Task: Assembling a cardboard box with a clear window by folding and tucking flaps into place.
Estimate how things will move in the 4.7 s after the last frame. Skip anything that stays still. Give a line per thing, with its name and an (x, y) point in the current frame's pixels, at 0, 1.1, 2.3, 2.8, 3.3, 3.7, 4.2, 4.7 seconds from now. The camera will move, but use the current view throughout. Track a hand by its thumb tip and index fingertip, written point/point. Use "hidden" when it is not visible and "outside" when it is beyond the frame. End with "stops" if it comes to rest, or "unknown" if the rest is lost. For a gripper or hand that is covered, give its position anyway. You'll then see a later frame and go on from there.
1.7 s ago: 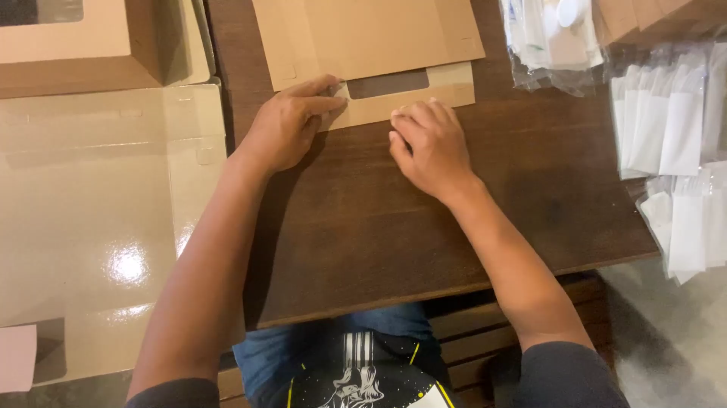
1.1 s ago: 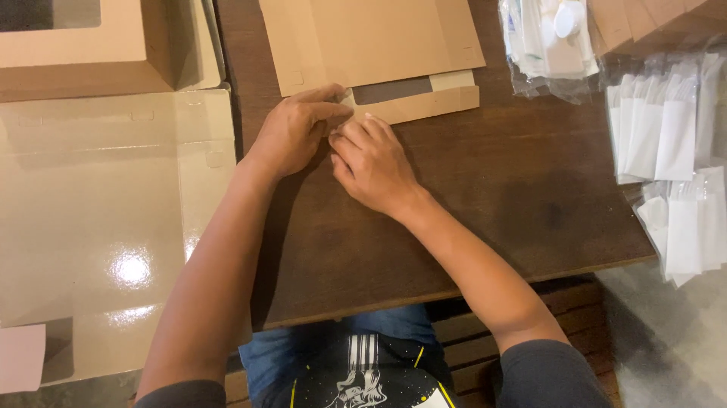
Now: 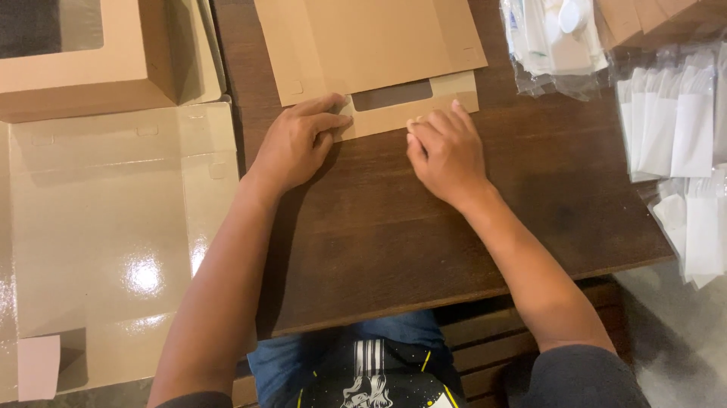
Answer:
left hand: (330, 131)/(348, 124) (332, 124)/(346, 113) (324, 124)/(340, 101) stops
right hand: (408, 139)/(409, 129) (446, 129)/(449, 123) (346, 160)/(351, 154) (342, 160)/(345, 163) (411, 136)/(400, 137) (465, 132)/(456, 126) (355, 155)/(352, 150) (364, 155)/(362, 145)

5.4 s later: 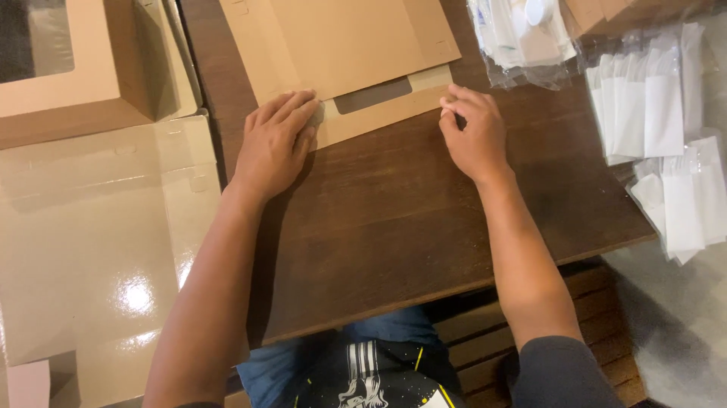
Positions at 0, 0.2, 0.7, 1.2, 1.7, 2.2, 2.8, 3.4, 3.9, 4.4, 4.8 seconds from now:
flat brown cardboard box blank with clear window: (344, 57) (347, 54) (354, 53) (358, 74) (363, 73) (367, 85) (365, 103) (360, 99) (360, 93) (356, 78) (349, 81)
left hand: (312, 132)/(318, 105) (307, 118)/(280, 77) (272, 92)/(280, 82) (253, 75)/(259, 64) (245, 52)/(251, 48) (198, 19)/(203, 46) (214, 19)/outside (273, 166)/(305, 144) (288, 156)/(284, 159) (273, 145)/(239, 101) (284, 146)/(272, 108)
right hand: (446, 114)/(441, 105) (442, 110)/(446, 86) (438, 119)/(445, 77) (454, 135)/(438, 92) (441, 137)/(426, 109) (441, 161)/(432, 145) (455, 187)/(450, 170) (468, 182)/(460, 160) (444, 133)/(448, 113) (434, 110)/(453, 78) (427, 116)/(454, 68)

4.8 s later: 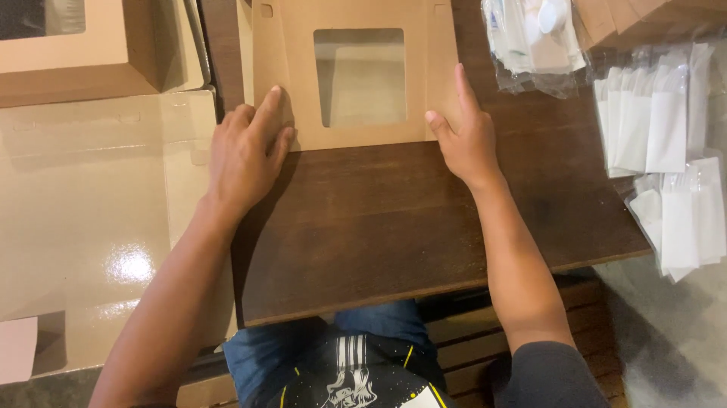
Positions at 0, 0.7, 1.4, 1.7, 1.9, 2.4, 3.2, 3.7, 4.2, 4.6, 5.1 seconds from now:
flat brown cardboard box blank with clear window: (357, 70) (352, 73) (351, 72) (345, 70) (346, 69) (346, 67) (348, 70) (363, 55) stops
left hand: (286, 130)/(278, 90) (314, 138)/(281, 100) (382, 129)/(312, 86) (380, 122)/(310, 82) (382, 121)/(310, 82) (375, 122)/(312, 87) (345, 121)/(295, 82) (341, 120)/(315, 90) (340, 120)/(315, 90) (318, 138)/(318, 100) (320, 135)/(314, 100)
right hand: (431, 112)/(461, 66) (424, 118)/(434, 93) (402, 117)/(419, 79) (384, 56)/(405, 16) (364, 46)/(380, 14) (277, 54)/(274, 31) (401, 144)/(407, 102) (433, 113)/(434, 103) (397, 129)/(395, 124) (399, 131)/(397, 124) (355, 149)/(355, 141)

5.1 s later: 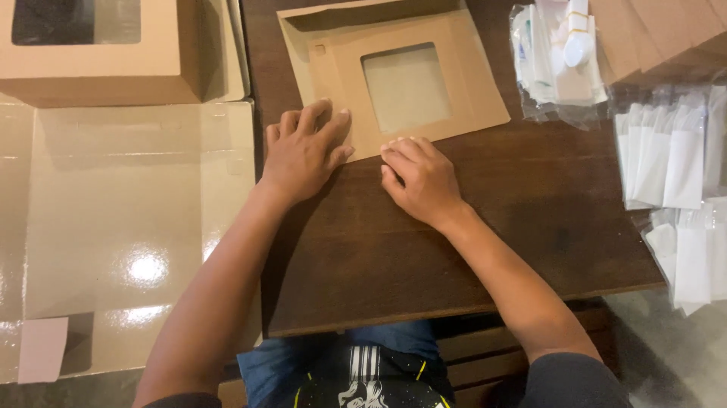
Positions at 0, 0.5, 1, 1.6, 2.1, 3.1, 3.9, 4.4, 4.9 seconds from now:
right hand: (382, 167)/(382, 159) (363, 172)/(362, 161) (425, 157)/(424, 148) (483, 137)/(479, 131) (455, 144)/(458, 136) (342, 178)/(344, 167) (445, 149)/(443, 149) (453, 146)/(451, 148) (338, 172)/(344, 174)

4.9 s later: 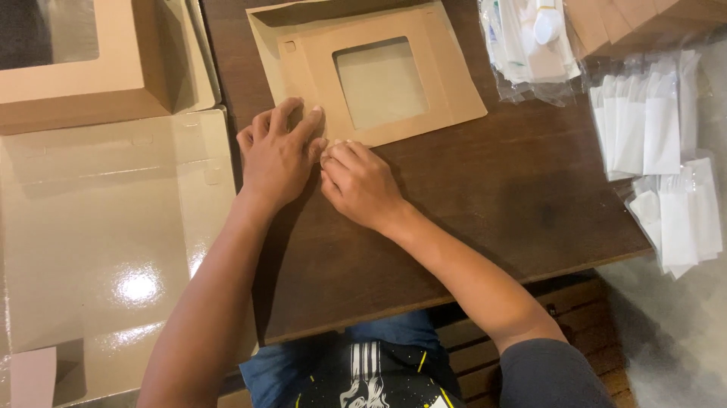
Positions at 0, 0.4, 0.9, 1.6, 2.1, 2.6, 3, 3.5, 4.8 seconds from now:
flat brown cardboard box blank with clear window: (368, 76) (367, 76) (369, 75) (364, 77) (366, 76) (371, 82) (374, 81) (375, 79) (380, 159)
left hand: (321, 144)/(319, 116) (320, 144)/(318, 117) (321, 145)/(320, 117) (312, 140)/(317, 116) (313, 142)/(317, 118) (320, 145)/(315, 118) (315, 147)/(310, 117) (298, 25)/outside (262, 190)/(271, 174)
right hand: (320, 170)/(326, 171) (384, 152)/(382, 151) (457, 130)/(455, 129) (320, 169)/(324, 164) (402, 152)/(401, 151) (454, 135)/(465, 125) (454, 138)/(460, 114) (455, 139)/(459, 113) (494, 223)/(509, 188)

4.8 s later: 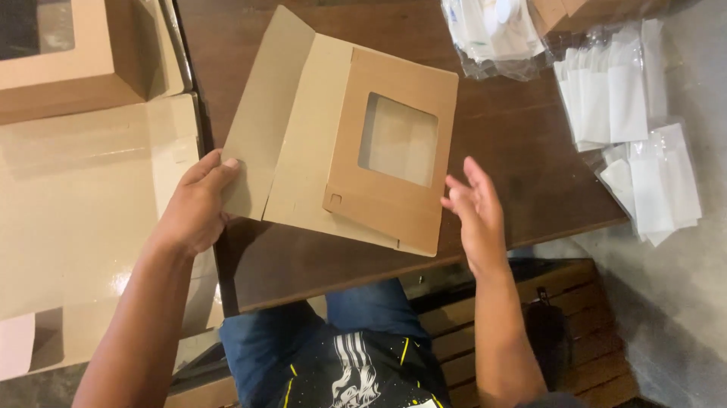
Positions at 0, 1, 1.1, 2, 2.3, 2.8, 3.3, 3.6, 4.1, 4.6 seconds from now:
flat brown cardboard box blank with clear window: (343, 138) (404, 122) (402, 107) (404, 87) (401, 88) (385, 85) (386, 83) (393, 83) stops
left hand: (227, 168)/(240, 157) (288, 222)/(293, 193) (302, 227)/(302, 191) (315, 213)/(293, 167) (299, 179)/(292, 176) (289, 150)/(270, 165) (277, 145)/(258, 145) (279, 145)/(280, 116) (281, 146)/(283, 124) (272, 140)/(281, 130)
right hand: (453, 192)/(470, 160) (515, 117)/(513, 103) (519, 105)/(517, 87) (531, 82)/(543, 74) (519, 81)/(533, 67) (403, 112)/(393, 98) (315, 145)/(303, 109) (310, 146)/(306, 120) (315, 147)/(305, 137) (314, 158)/(307, 153)

